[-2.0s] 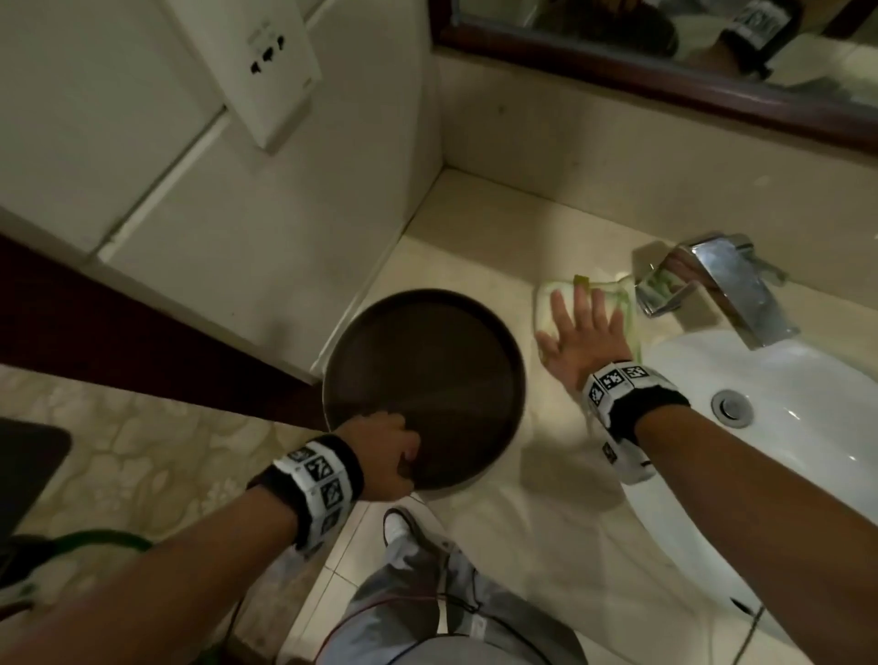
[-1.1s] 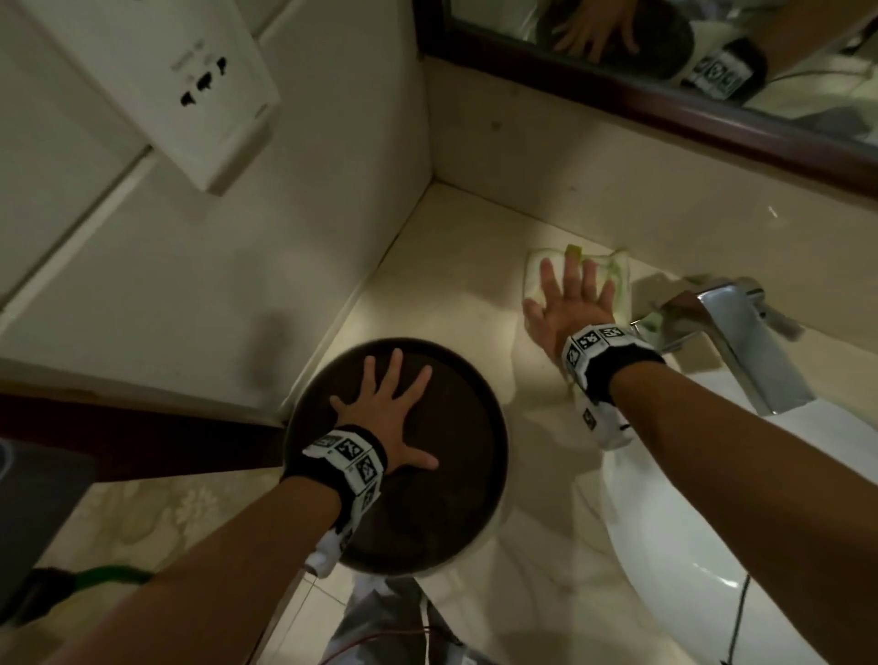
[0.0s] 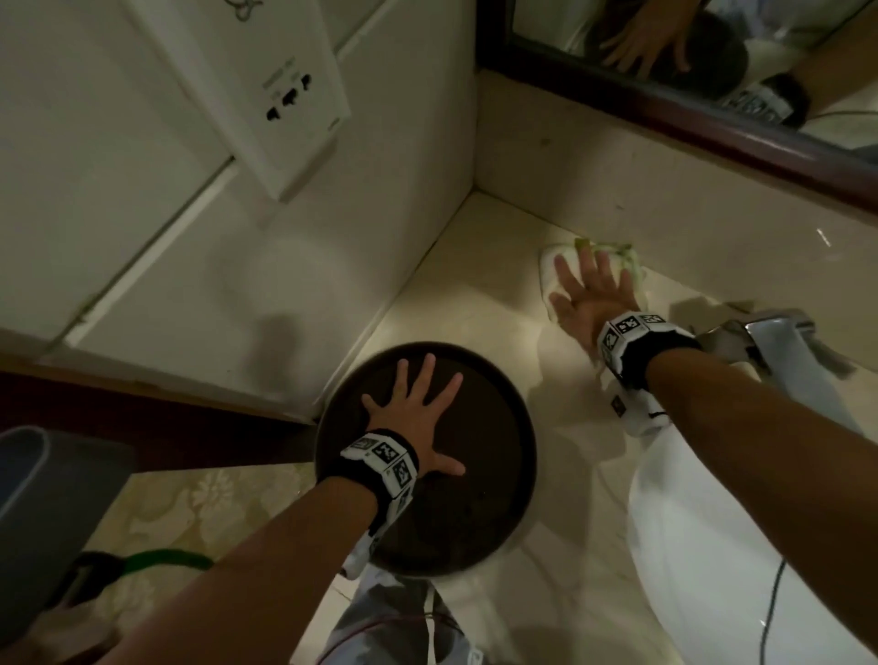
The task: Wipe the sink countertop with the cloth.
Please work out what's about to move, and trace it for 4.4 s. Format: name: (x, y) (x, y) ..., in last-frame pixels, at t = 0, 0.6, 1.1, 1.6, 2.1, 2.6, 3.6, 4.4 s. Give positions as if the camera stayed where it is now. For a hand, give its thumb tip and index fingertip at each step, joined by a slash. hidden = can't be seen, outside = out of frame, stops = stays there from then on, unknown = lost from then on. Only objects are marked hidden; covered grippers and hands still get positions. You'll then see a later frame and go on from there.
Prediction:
round dark brown tray: (425, 458) (416, 478) stops
pale cloth with green trim: (593, 280) (558, 361) (622, 312) (569, 380) (579, 278) (514, 321) (514, 271) (437, 306)
left hand: (460, 476)/(459, 378) (452, 495)/(452, 394) stops
right hand: (554, 296)/(557, 259) (537, 406)/(522, 366) (592, 343)/(590, 303) (550, 424)/(538, 383) (549, 313)/(543, 274) (509, 356)/(487, 323) (505, 300)/(485, 273) (442, 341)/(414, 322)

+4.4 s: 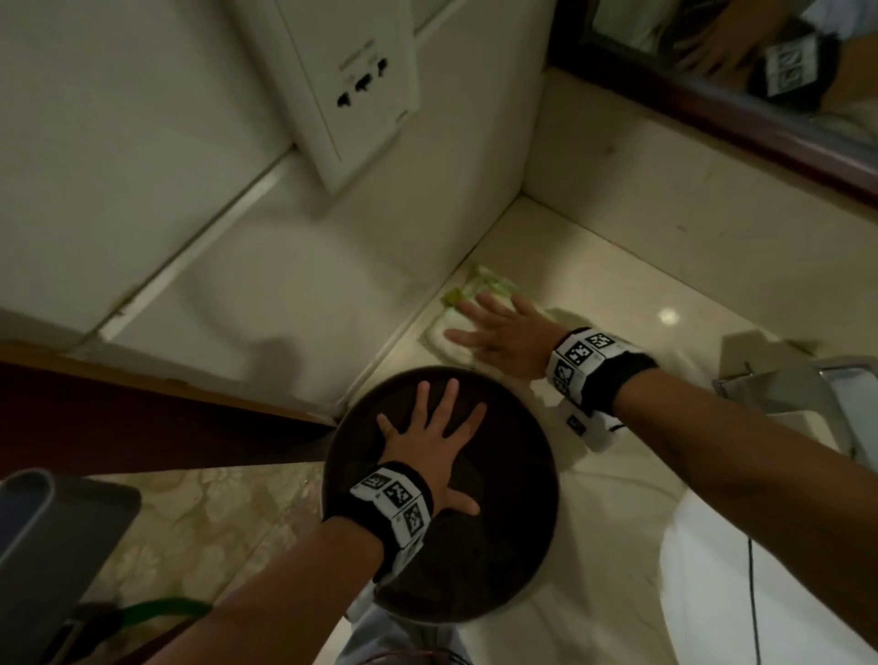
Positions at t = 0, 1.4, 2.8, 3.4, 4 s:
round dark brown tray: (440, 494) (439, 491) (438, 492) (482, 397) (545, 306)
pale cloth with green trim: (473, 314) (552, 250) (624, 515) (622, 514) (612, 514)
left hand: (475, 511)/(481, 408) (474, 510)/(481, 407) (474, 514)/(483, 409) (518, 422)/(527, 330) (581, 326)/(586, 248)
right hand: (475, 350)/(447, 328) (524, 272)/(520, 239) (566, 550)/(572, 497) (565, 547)/(573, 497) (564, 542)/(573, 494)

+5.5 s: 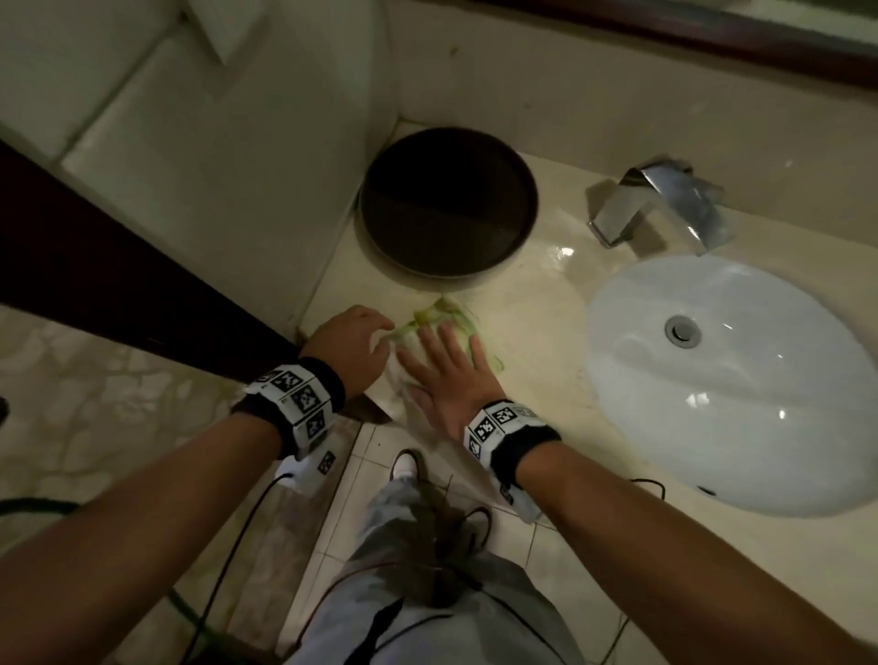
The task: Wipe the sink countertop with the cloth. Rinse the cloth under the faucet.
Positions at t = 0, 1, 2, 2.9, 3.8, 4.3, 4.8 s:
pale cloth with green trim: (442, 343) (630, 484) (709, 384) (726, 316) (682, 322) (682, 292) (684, 311)
left hand: (389, 339)/(393, 325) (560, 424)/(567, 409) (713, 370)/(702, 360) (712, 289)/(710, 293) (693, 272)/(692, 277) (687, 259)/(693, 279) (668, 305)/(685, 292)
right hand: (411, 386)/(401, 346) (623, 509)/(620, 463) (755, 346)/(735, 331) (715, 184)/(720, 210) (689, 285)/(674, 288) (699, 282)/(695, 269) (694, 323)/(683, 277)

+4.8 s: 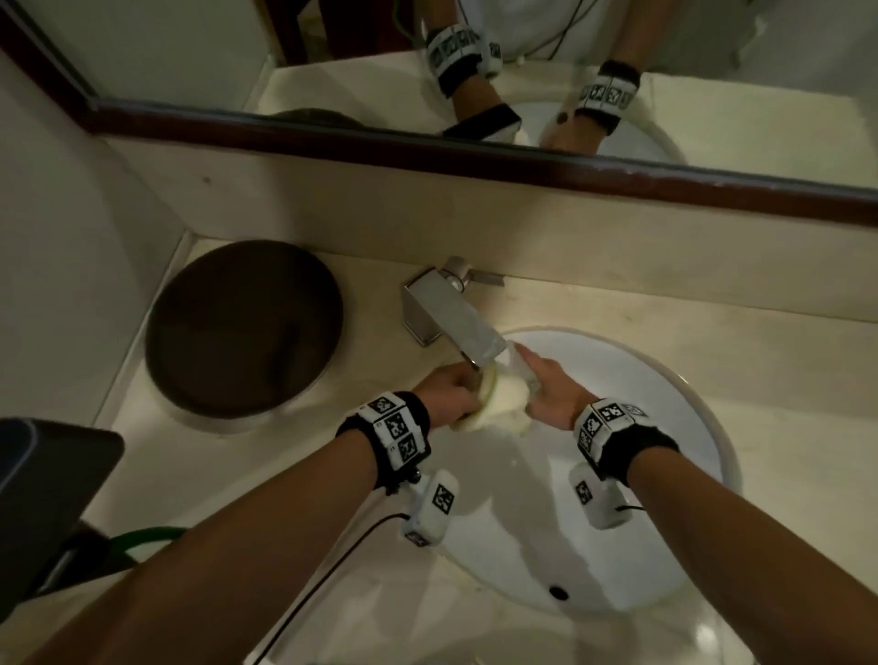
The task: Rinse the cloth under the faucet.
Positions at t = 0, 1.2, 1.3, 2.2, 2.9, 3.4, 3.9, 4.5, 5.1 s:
pale cloth with green trim: (499, 400) (486, 392) (483, 390) (484, 406) (497, 398) (494, 393) (502, 395) (505, 401) (490, 400)
left hand: (470, 408)/(483, 392) (486, 441)/(475, 346) (485, 430)/(467, 355) (465, 394)/(464, 381) (511, 426)/(507, 405) (485, 403)/(481, 379) (503, 416)/(486, 369) (480, 397)/(507, 370) (497, 401)/(486, 398)
right hand: (517, 406)/(509, 352) (492, 395)/(466, 368) (487, 391)/(467, 362) (504, 364)/(495, 365) (492, 366)/(495, 386) (522, 357)/(517, 381) (503, 378)/(494, 371) (513, 357)/(485, 391) (502, 372)/(500, 373)

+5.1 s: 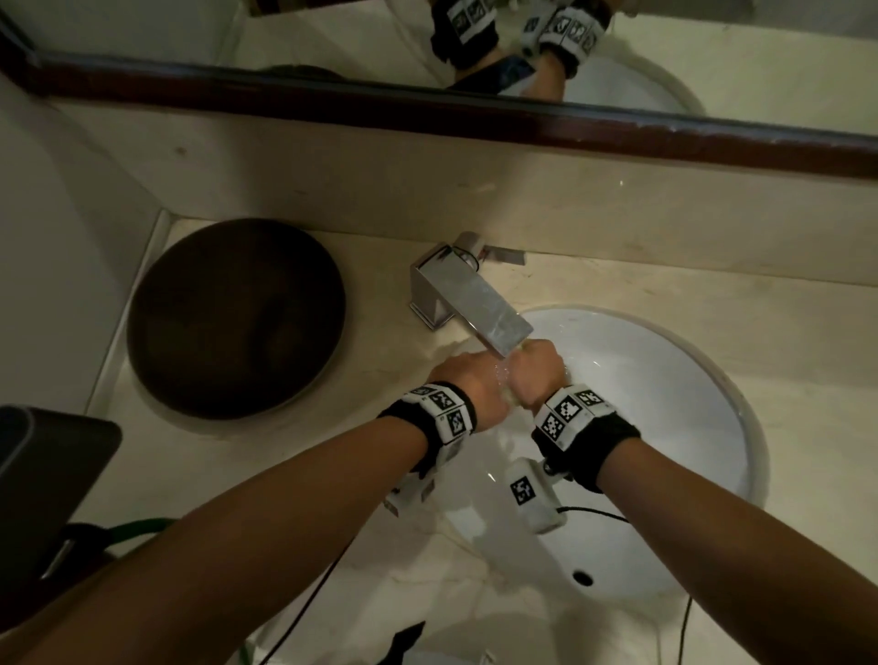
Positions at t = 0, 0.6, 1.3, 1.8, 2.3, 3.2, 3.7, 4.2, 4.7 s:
pale cloth with green trim: (508, 387) (509, 387) (521, 382) (529, 378) (509, 379) (533, 386) (517, 394) (511, 378) (501, 364)
left hand: (517, 387)/(504, 384) (531, 426)/(511, 377) (521, 342)/(516, 366) (536, 358)/(528, 361) (518, 403)/(513, 389) (509, 387)/(518, 358) (510, 387)/(509, 372) (520, 395)/(508, 382) (505, 377)/(487, 341)
right hand: (520, 356)/(516, 357) (505, 350)/(504, 367) (533, 330)/(506, 356) (539, 336)/(516, 350) (522, 351)/(522, 351) (535, 340)/(506, 372) (504, 373)/(513, 372) (512, 353)/(509, 355) (497, 312)/(533, 241)

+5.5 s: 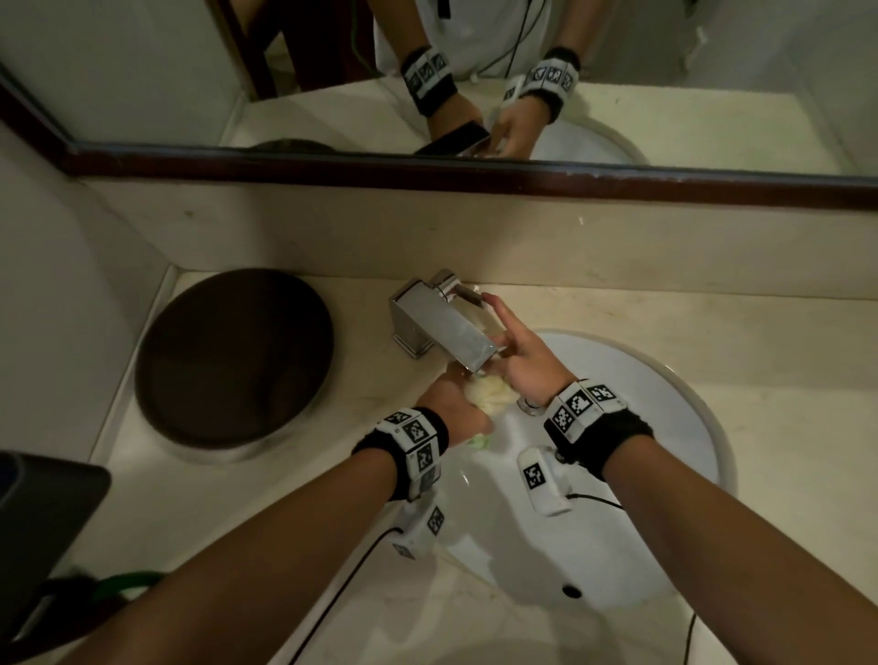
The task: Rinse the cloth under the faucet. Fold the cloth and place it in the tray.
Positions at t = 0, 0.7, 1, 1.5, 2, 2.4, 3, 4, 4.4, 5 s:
pale cloth with green trim: (487, 402) (549, 449) (596, 452) (600, 421) (596, 396) (576, 422) (590, 423) (589, 406) (586, 388) (589, 395)
left hand: (499, 427)/(479, 368) (556, 473)/(552, 460) (557, 457)/(584, 416) (595, 417)/(587, 387) (616, 426)/(608, 408) (613, 450)/(609, 430) (549, 425)/(567, 390) (584, 406)/(581, 394) (596, 410)/(592, 400) (587, 434)/(581, 417)
right hand: (483, 367)/(482, 295) (572, 419)/(565, 373) (606, 400)/(550, 438) (587, 374)/(573, 380) (585, 350)/(591, 371) (576, 356)/(581, 382) (603, 391)/(563, 438) (595, 359)/(579, 372) (595, 342)/(595, 372) (591, 358)/(592, 379)

